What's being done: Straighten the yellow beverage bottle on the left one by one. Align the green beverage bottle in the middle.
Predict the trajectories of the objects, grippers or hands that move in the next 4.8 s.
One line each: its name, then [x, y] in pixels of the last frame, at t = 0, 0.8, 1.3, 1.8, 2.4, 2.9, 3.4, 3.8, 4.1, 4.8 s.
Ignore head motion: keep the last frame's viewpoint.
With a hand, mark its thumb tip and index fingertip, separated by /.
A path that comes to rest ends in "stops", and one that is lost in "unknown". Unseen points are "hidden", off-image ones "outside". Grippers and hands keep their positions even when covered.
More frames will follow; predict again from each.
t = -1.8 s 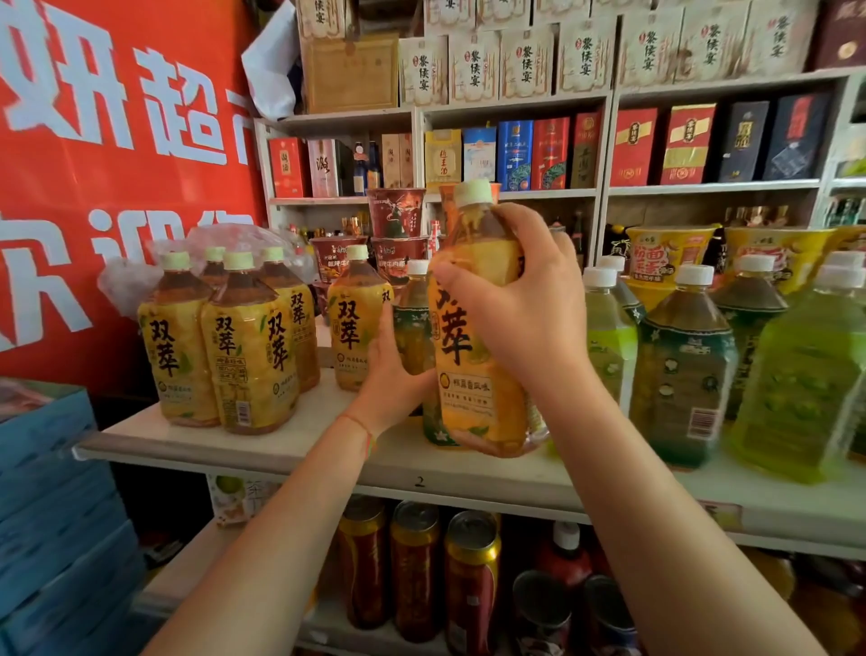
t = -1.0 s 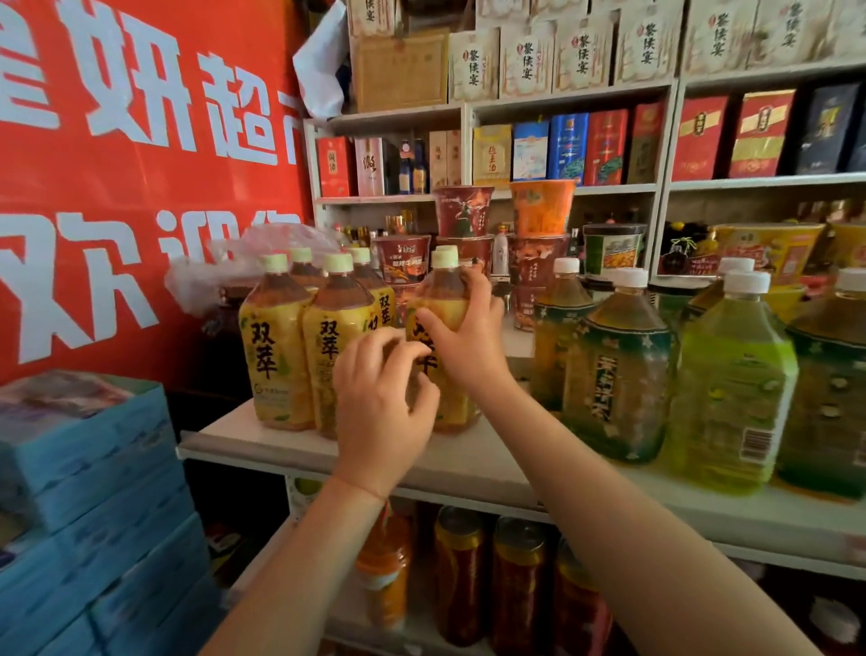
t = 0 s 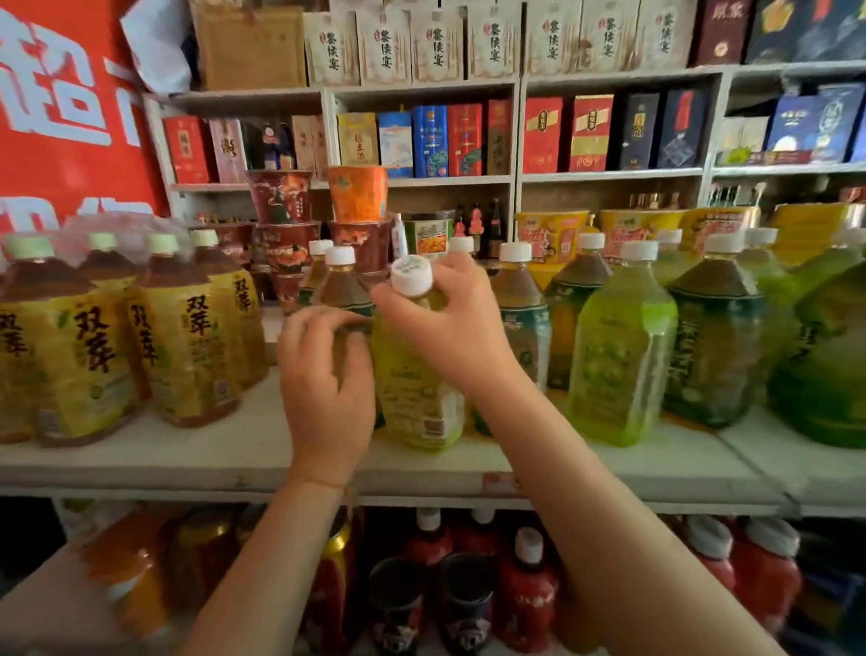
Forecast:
dark green jasmine tea bottle: [344, 325] [332, 338] stops
dark green jasmine tea bottle: [520, 325] [521, 341] [489, 353] [433, 342] [421, 359] stops
dark green jasmine tea bottle: [574, 304] [574, 304] [574, 304] [574, 304] [439, 313] [402, 290] stops
dark green jasmine tea bottle: hidden hidden hidden hidden hidden hidden [624, 277] [624, 277] [604, 323] [723, 266]
lime green drink bottle: [417, 363] [718, 358] [735, 369] [746, 365] [746, 365] [746, 365] [661, 365] [580, 339] stops
lime green drink bottle: [622, 349] [622, 349] [622, 349] [622, 349] [622, 349] [607, 339] [556, 352] [504, 326] [499, 320] [505, 317]
left hand: [349, 332]/[356, 317] [572, 339]/[495, 263] [519, 360]/[467, 269] [493, 355]/[478, 325] [432, 364]/[441, 315] [649, 330]/[585, 287] [586, 346]/[528, 278] [574, 356]/[525, 300] [568, 354]/[518, 296] [608, 352]/[531, 295]
right hand: [372, 287]/[384, 307] [690, 206]/[694, 269] [680, 245]/[708, 294] [611, 275]/[605, 270] [451, 327]/[447, 324] [712, 194]/[701, 202] [625, 256]/[635, 258] [590, 223]/[577, 274] [568, 253]/[575, 273] [670, 132]/[693, 176]

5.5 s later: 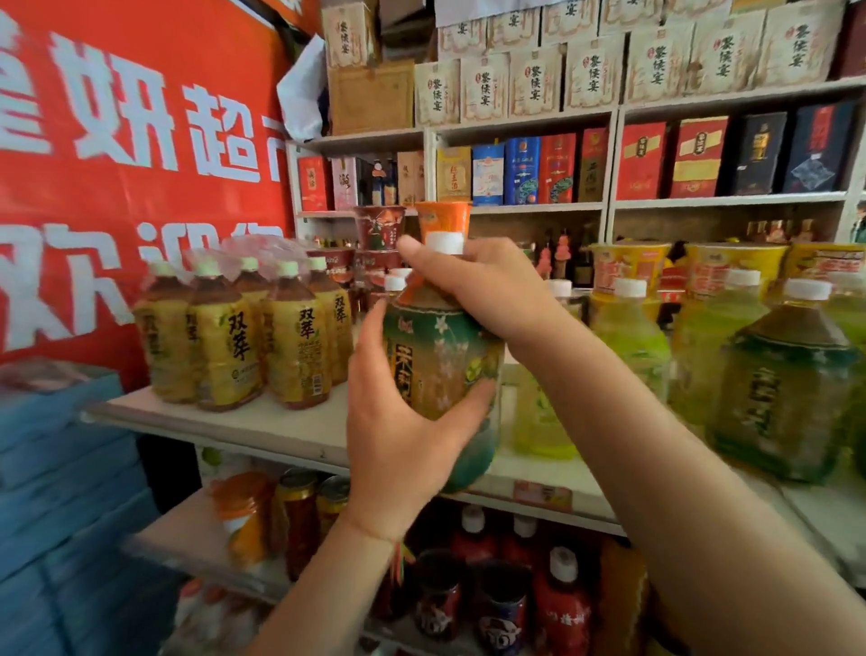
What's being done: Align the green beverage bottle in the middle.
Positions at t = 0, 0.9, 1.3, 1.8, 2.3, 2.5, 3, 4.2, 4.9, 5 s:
dark green jasmine tea bottle: [444, 368] [361, 364] [350, 374] stops
dark green jasmine tea bottle: [785, 385] [785, 385] [785, 385] [782, 382] [757, 397] [619, 391] [516, 376] stops
lime green drink bottle: [628, 352] [628, 352] [628, 352] [628, 352] [628, 352] [628, 352] [628, 352] [829, 416] [843, 393] [835, 394]
lime green drink bottle: [544, 399] [544, 399] [544, 399] [620, 366] [708, 325] [708, 325] [708, 325] [747, 383] [737, 375] [737, 375]
left hand: [493, 381]/[391, 295] [392, 383]/[315, 331] [562, 388]/[510, 323] [647, 358]/[537, 326] [601, 343]/[634, 372] [524, 356]/[547, 368] [558, 400]/[482, 324] [772, 333]/[674, 324] outside outside/[865, 321]
right hand: [410, 233]/[422, 287] [445, 312]/[460, 270] [663, 326]/[709, 276] [765, 301]/[762, 298] [744, 275]/[731, 308] [600, 284]/[599, 310] [488, 293]/[500, 313] [813, 315]/[835, 275] outside outside

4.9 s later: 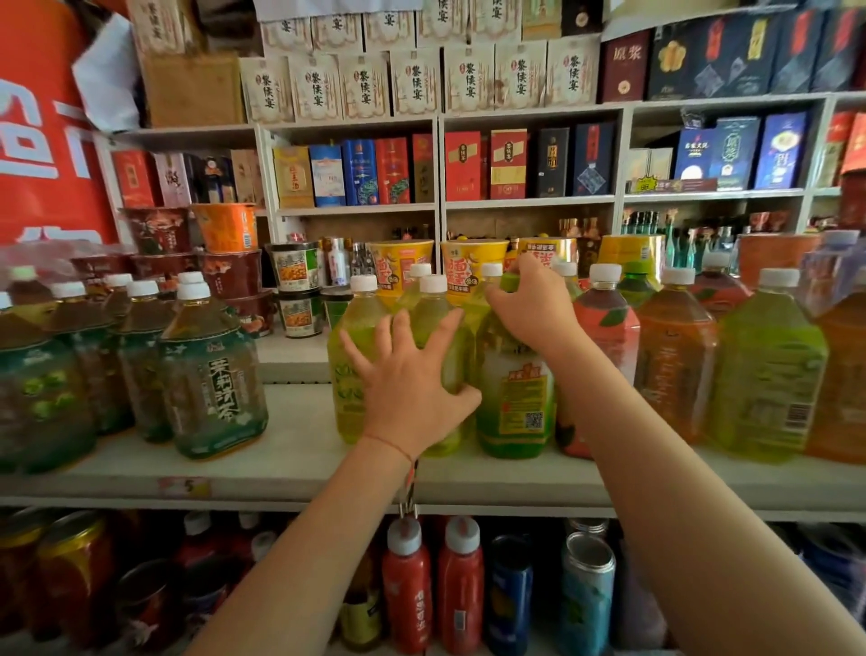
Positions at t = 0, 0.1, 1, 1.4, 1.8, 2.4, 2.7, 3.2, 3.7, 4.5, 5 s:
lime green drink bottle: [440, 363] [432, 363] [382, 372] [357, 368] stops
lime green drink bottle: [355, 358] [355, 358] [338, 331] [311, 338] stops
lime green drink bottle: [765, 368] [765, 368] [765, 368] [765, 368] [765, 368] [765, 368] [765, 368] [763, 374] [844, 394] [465, 374] [457, 370]
lime green drink bottle: [413, 295] [413, 295] [410, 301] [398, 319] stops
lime green drink bottle: [480, 308] [480, 308] [480, 308] [480, 308] [480, 308] [480, 308] [480, 308] [480, 308] [480, 308] [480, 308] [498, 334]
green tea bottle with green cap: [514, 372] [513, 372] [507, 362] [507, 362] [491, 385] [724, 364] [703, 392] [693, 384] stops
left hand: [480, 377]/[459, 299] [460, 379]/[446, 303] [383, 368]/[332, 290] [375, 359]/[340, 291] [501, 384]/[462, 333] [781, 386]/[678, 340] [746, 391]/[642, 305] [751, 390]/[643, 319] [760, 379]/[653, 314] [497, 377]/[427, 311] [486, 375]/[437, 300]
right hand: [491, 282]/[506, 280] [492, 284]/[501, 280] [417, 303]/[420, 310] [409, 282]/[416, 269] [464, 285]/[484, 308] [694, 239]/[703, 260] [666, 263]/[679, 288] [741, 289]/[748, 311] [804, 280]/[846, 323] [429, 262]/[466, 303] [468, 283]/[496, 288]

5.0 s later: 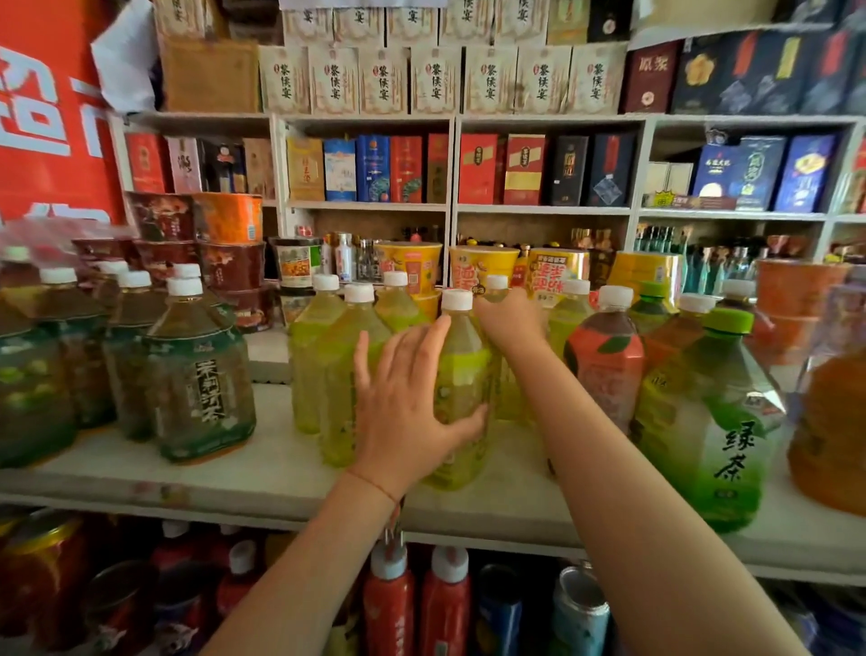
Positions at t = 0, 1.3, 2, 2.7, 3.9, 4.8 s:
lime green drink bottle: [457, 390] [442, 392] [442, 392] [462, 388] [428, 389] [428, 389]
lime green drink bottle: [503, 352] [488, 334] stops
lime green drink bottle: [566, 322] [566, 322] [566, 322] [600, 354] [513, 388] [525, 379]
green tea bottle with green cap: [710, 422] [692, 423] [793, 441] [813, 429] [813, 429] [792, 432]
pink passion fruit tea bottle: [605, 368] [589, 383] [666, 416] [685, 407] [685, 407] [632, 408]
left hand: [488, 400]/[441, 315] [646, 412]/[562, 338] [739, 432]/[663, 375] [498, 371]/[472, 325] [456, 368]/[468, 341] [709, 381]/[619, 337]
right hand: [476, 296]/[505, 303] [678, 323]/[695, 333] [807, 299]/[806, 320] [535, 338]/[583, 294] [521, 328]/[541, 330] [793, 324]/[783, 351]

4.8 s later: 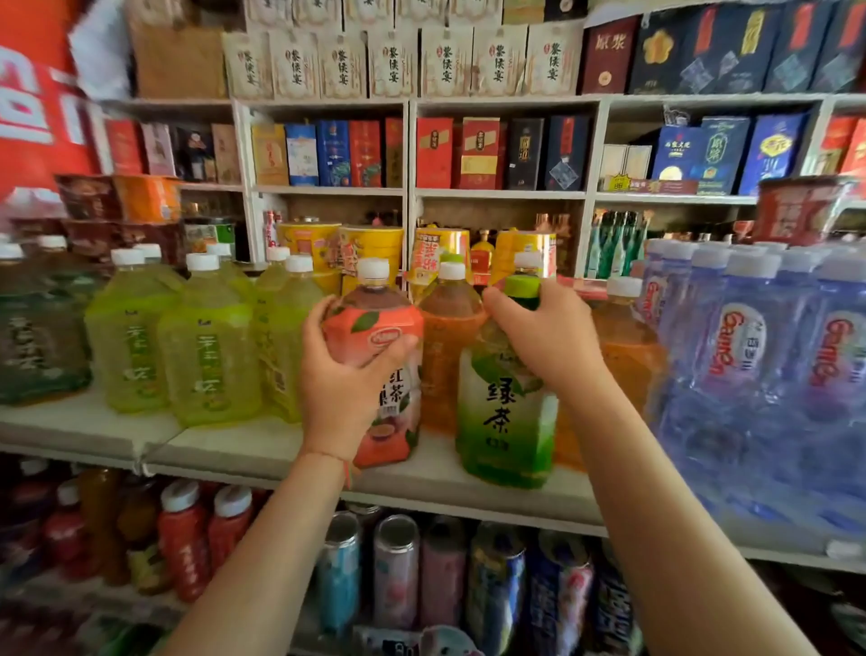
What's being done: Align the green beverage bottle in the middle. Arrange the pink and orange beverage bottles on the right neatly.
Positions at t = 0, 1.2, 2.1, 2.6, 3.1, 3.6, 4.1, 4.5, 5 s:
green tea bottle with green cap: [509, 390] [338, 365] [338, 365] [338, 365] [338, 365] [338, 365] [338, 365] [356, 366] [348, 368]
pink passion fruit tea bottle: [375, 365] [353, 396] [462, 371] [457, 371] [439, 364] [439, 364] [460, 369] [435, 365] [478, 363]
orange tea bottle: [448, 345] [446, 362] [527, 362] [527, 362] [535, 370] [535, 369] [589, 333] stops
orange tea bottle: [622, 358] [622, 358] [598, 397] [598, 391] [614, 410] [611, 416] [631, 392] stops
left hand: [410, 337]/[345, 297] [362, 346]/[348, 307] [502, 338]/[436, 290] [476, 332]/[455, 298] [551, 332]/[539, 272] [580, 300]/[540, 292] [445, 307]/[452, 281] [380, 322]/[358, 276] [381, 333]/[344, 262]
right hand: [486, 286]/[497, 313] [429, 306]/[420, 242] [553, 277]/[540, 243] [600, 285]/[614, 268] [598, 285]/[599, 258] [596, 302]/[618, 286] [539, 325]/[537, 301] [397, 343]/[474, 263] [458, 319]/[473, 268]

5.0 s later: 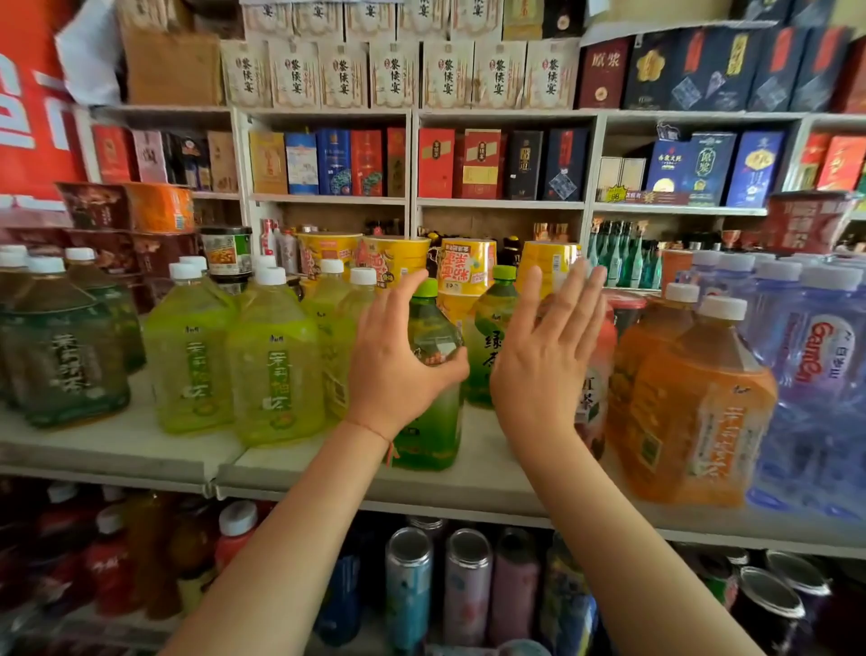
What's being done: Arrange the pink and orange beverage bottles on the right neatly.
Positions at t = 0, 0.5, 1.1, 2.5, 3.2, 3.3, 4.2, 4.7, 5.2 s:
green tea bottle with green cap: [490, 338] [488, 349] [465, 320] stops
pink passion fruit tea bottle: [585, 372] [550, 369] [550, 369] [544, 374] [533, 374] stops
pink passion fruit tea bottle: [581, 298] [581, 298] [581, 298] [568, 348] [571, 318] stops
orange tea bottle: [701, 406] [701, 406] [701, 406] [701, 406] [668, 395] [657, 393] [631, 393] [657, 396] [651, 398]
left hand: [465, 344]/[423, 274] [451, 348]/[413, 274] [456, 340]/[407, 286] [577, 385]/[527, 298] [690, 355]/[626, 334] [680, 349]/[644, 350] [620, 338]/[663, 363] [644, 346]/[689, 372] [626, 353]/[684, 390]
right hand: [535, 328]/[549, 278] [486, 282]/[518, 277] [454, 251]/[446, 239] [543, 292]/[543, 294] [728, 334]/[748, 297] [728, 348]/[722, 330] [732, 352]/[676, 367] [781, 355]/[665, 378] [799, 368]/[682, 377]

